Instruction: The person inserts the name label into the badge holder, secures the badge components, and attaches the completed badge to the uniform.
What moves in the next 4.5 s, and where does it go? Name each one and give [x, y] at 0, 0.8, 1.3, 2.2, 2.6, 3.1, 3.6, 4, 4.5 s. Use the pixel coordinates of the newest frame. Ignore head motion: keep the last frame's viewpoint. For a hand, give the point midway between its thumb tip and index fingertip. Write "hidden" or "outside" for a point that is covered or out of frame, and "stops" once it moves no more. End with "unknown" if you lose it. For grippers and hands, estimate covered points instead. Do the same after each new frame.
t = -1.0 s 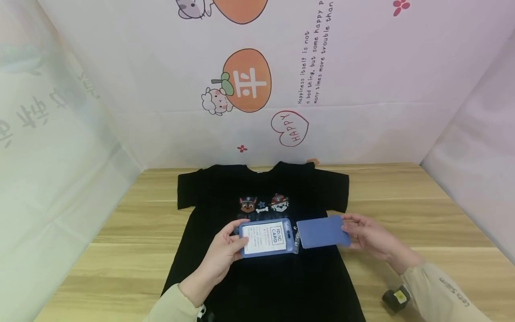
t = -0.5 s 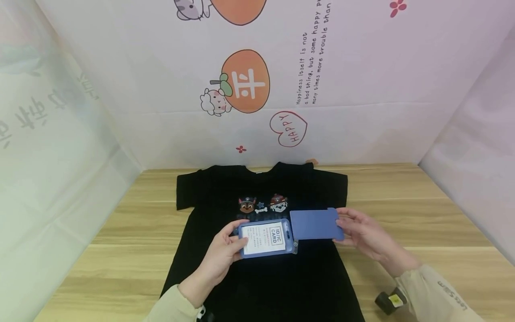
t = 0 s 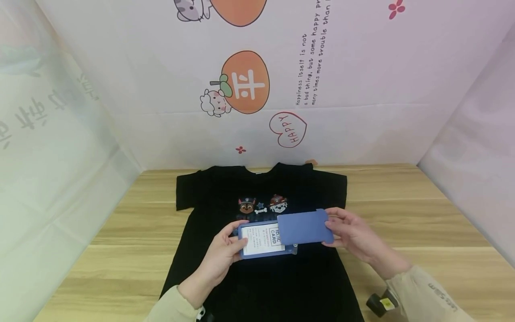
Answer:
plain blue sliding back cover: [305, 227] [305, 231] [307, 233] [306, 234] [306, 234] [305, 236] [302, 236] [299, 237] [296, 237]
right hand: [329, 219] [328, 221] [330, 224] [327, 225] [326, 226] [325, 227] [324, 228] [321, 228] [319, 229]

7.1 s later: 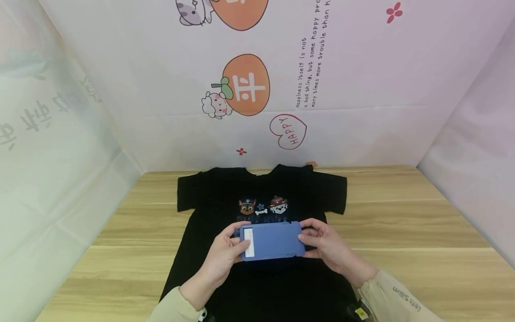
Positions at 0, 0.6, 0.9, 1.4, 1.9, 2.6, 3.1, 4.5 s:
blue badge holder frame with white ID card: [249, 241] [247, 241] [247, 241] [246, 241] [269, 242] [270, 243] [269, 242] [256, 241]
plain blue sliding back cover: [278, 241] [276, 240] [275, 240] [274, 240] [272, 242] [270, 243] [269, 242] [256, 241]
left hand: [255, 231] [255, 231] [255, 230] [256, 230] [259, 231] [259, 233] [258, 231] [244, 231]

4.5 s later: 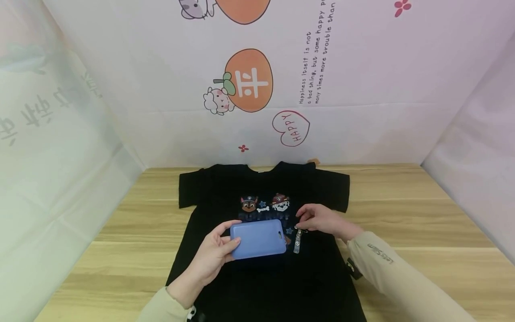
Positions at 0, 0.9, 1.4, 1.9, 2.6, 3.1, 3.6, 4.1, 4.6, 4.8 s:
metal badge clip with clear strap: [298, 238] [297, 238] [298, 238] [297, 238] [300, 230] [298, 223] [294, 222] [292, 220] [289, 222] [288, 222]
right hand: [302, 221] [299, 230] [299, 232] [298, 232] [302, 221] [303, 214] [300, 213] [298, 212] [296, 214] [294, 214]

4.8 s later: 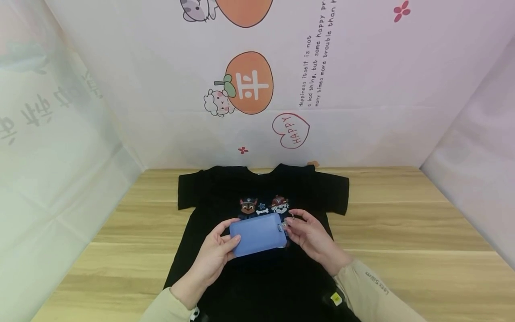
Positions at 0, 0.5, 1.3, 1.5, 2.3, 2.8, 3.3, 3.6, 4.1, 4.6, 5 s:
blue badge holder frame with white ID card: [258, 234] [258, 234] [260, 236] [260, 237] [268, 245] [269, 250] [273, 256] [274, 259] [273, 263] [266, 273] [262, 273]
plain blue sliding back cover: [258, 234] [258, 234] [260, 236] [260, 237] [268, 245] [269, 250] [273, 256] [274, 259] [273, 263] [266, 273] [262, 273]
metal badge clip with clear strap: [287, 224] [287, 223] [284, 220] [281, 219] [279, 218] [277, 220] [277, 220] [278, 219] [276, 223] stops
left hand: [246, 227] [245, 227] [251, 233] [252, 234] [266, 232] [272, 233] [278, 233] [283, 233] [284, 237] [283, 240] [282, 241]
right hand: [294, 216] [294, 214] [291, 210] [287, 209] [281, 212] [280, 215] [278, 216] [278, 214] [277, 218] [276, 220] [276, 223]

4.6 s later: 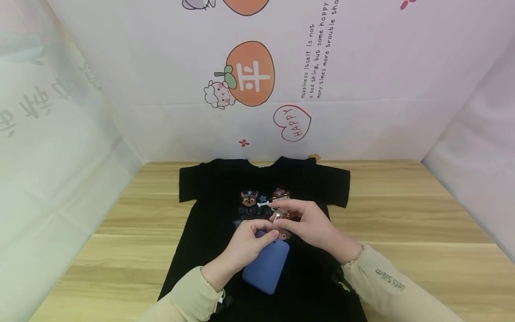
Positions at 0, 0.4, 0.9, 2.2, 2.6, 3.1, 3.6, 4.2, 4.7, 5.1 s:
blue badge holder frame with white ID card: [267, 266] [263, 266] [261, 272] [273, 265] [272, 264] [274, 254] [270, 259] [269, 266] [278, 257] [285, 263]
plain blue sliding back cover: [267, 266] [263, 266] [261, 272] [273, 265] [272, 264] [274, 254] [270, 259] hidden hidden hidden
metal badge clip with clear strap: [276, 218] [276, 220] [275, 223] [283, 225] [283, 224] [282, 225] [281, 224] [284, 235] [285, 234] [290, 230]
left hand: [285, 233] [283, 234] [283, 237] [288, 237] [288, 236] [287, 235] [282, 235] [289, 239] [289, 234] [293, 239]
right hand: [278, 214] [277, 217] [277, 219] [285, 218] [285, 218] [285, 220] [292, 213] [293, 233] [293, 229] [296, 219]

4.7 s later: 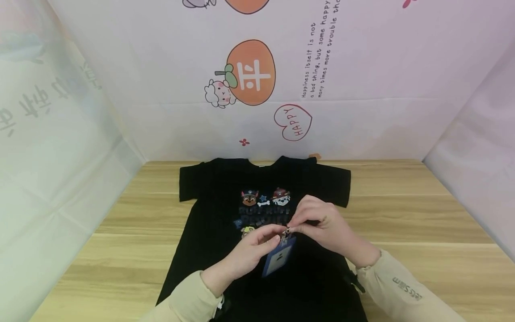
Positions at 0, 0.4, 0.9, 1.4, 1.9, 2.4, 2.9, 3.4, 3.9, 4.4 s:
blue badge holder frame with white ID card: [278, 258] [285, 264] [281, 265] [280, 263] [280, 262] [276, 272] [274, 273] [273, 274] [276, 271] [282, 264]
left hand: [290, 234] [294, 240] [294, 233] [288, 221] [287, 219] [285, 219] [283, 222] [282, 224] [284, 220] [285, 216]
right hand: [294, 229] [297, 219] [293, 219] [292, 220] [297, 222] [293, 223] [291, 224] [291, 227] [293, 223] [309, 201]

